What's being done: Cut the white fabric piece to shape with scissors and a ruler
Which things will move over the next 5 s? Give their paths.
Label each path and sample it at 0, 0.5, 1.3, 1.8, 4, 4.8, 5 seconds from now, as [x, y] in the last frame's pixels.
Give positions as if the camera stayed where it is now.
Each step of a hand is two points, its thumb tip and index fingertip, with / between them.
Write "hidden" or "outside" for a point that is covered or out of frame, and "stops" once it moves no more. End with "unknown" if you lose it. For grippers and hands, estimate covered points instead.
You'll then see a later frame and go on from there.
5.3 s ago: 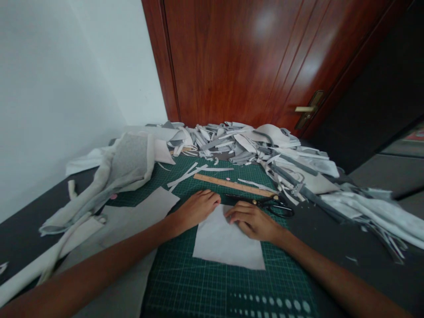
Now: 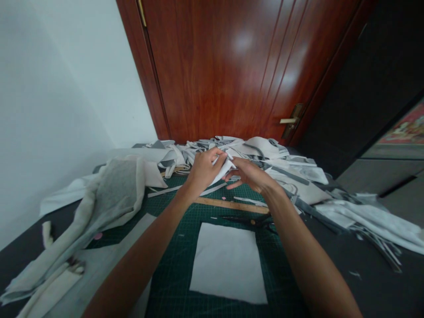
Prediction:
grey fabric scrap with curled white edges: [223, 170] [220, 175] [227, 170] [228, 169] [224, 176] [220, 245] [219, 248]
left hand: [225, 155]/[226, 161] [221, 162]/[223, 157] [216, 164]/[220, 163] [221, 158]/[220, 159] [222, 142]/[211, 163] [215, 239]/[218, 236] [212, 224]/[213, 228]
right hand: [224, 160]/[224, 167] [227, 170]/[226, 168] [236, 152]/[240, 150] [238, 153]/[238, 145] [240, 163]/[259, 177] [235, 239]/[232, 231] [240, 233]/[234, 226]

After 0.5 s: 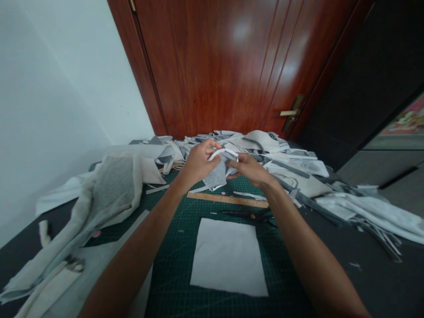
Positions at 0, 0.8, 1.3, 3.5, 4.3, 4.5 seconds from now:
grey fabric scrap with curled white edges: [219, 170] [226, 164] [226, 163] [223, 171] [219, 239] [219, 243]
left hand: [219, 156]/[221, 150] [214, 159]/[218, 157] [219, 152]/[218, 153] [219, 134]/[208, 157] [215, 234]/[218, 231] [211, 219]/[212, 223]
right hand: [225, 164]/[224, 162] [234, 145]/[238, 143] [236, 146]/[236, 137] [238, 155]/[259, 171] [234, 234]/[232, 225] [239, 227]/[233, 221]

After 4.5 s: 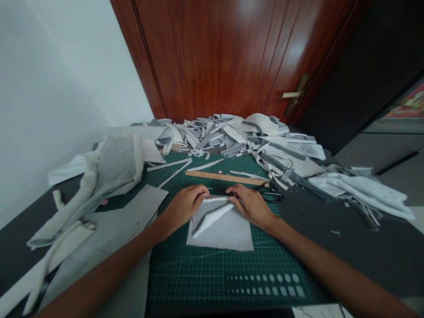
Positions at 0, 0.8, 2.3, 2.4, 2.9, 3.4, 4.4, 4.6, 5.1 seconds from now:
wooden ruler: [227, 178] [227, 178] [224, 189] [221, 204] [218, 206] [216, 203] stops
grey fabric scrap with curled white edges: [213, 214] [159, 168] stops
left hand: [206, 191]/[206, 196] [202, 204]/[210, 200] [188, 188]/[195, 184] [192, 203]/[200, 198] [198, 209]/[204, 203] [198, 206]/[204, 204] [212, 229]/[223, 208] [212, 230]/[222, 207] [213, 235]/[222, 211]
right hand: [230, 198]/[226, 194] [255, 186]/[251, 185] [259, 204]/[250, 187] [249, 217]/[237, 205] [246, 212]/[239, 208] [246, 207]/[240, 199] [248, 210]/[240, 202] [248, 210]/[240, 202] [237, 180]/[233, 177]

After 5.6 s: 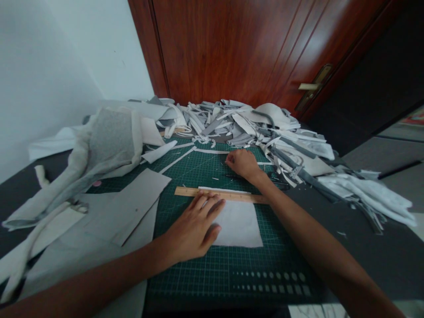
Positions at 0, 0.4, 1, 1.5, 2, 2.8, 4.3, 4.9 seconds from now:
small pink chalk: [227, 161] [201, 183] [198, 187] [206, 187] [226, 187] [250, 175] [211, 162] [211, 162]
left hand: [218, 228]/[227, 205] [220, 233]/[226, 205] [221, 233]/[227, 208] [221, 232]/[227, 205] [221, 231]/[227, 205] [220, 229]/[228, 204] [216, 202]/[224, 198] [216, 205]/[227, 196]
right hand: [228, 160]/[228, 162] [203, 183]/[200, 185] [202, 186]/[201, 190] [209, 187]/[211, 192] [229, 188]/[230, 194] [256, 173]/[251, 169] [296, 173]/[284, 177] [284, 187]/[272, 183]

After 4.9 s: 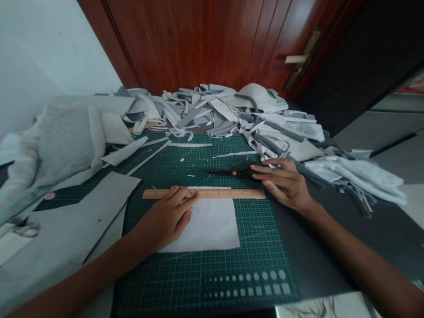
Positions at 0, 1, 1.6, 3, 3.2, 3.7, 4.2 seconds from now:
black scissors: [239, 173] [240, 173] [244, 173] [268, 185] [266, 187] [258, 190] [253, 191]
left hand: [190, 208]/[203, 196] [193, 208]/[206, 193] [193, 205]/[207, 190] [218, 186]/[216, 190] [217, 186]/[215, 191] [216, 190]/[216, 190] [217, 190]/[214, 192]
right hand: [263, 180]/[251, 177] [259, 175]/[256, 169] [265, 178]/[263, 173] [288, 194]/[285, 189] [288, 194]/[284, 188] [278, 196]/[280, 192] [273, 197]/[278, 194]

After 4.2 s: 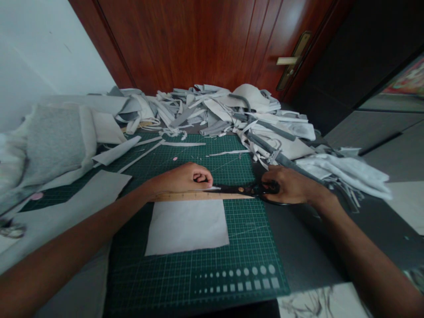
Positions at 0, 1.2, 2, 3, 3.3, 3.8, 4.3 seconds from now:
black scissors: [245, 189] [244, 189] [244, 189] [239, 191] [234, 190] stops
right hand: [264, 195]/[269, 191] [263, 194]/[271, 191] [263, 193]/[271, 191] [259, 198]/[268, 196] [255, 197]/[262, 195] [249, 197]/[257, 192] [248, 197]/[257, 192]

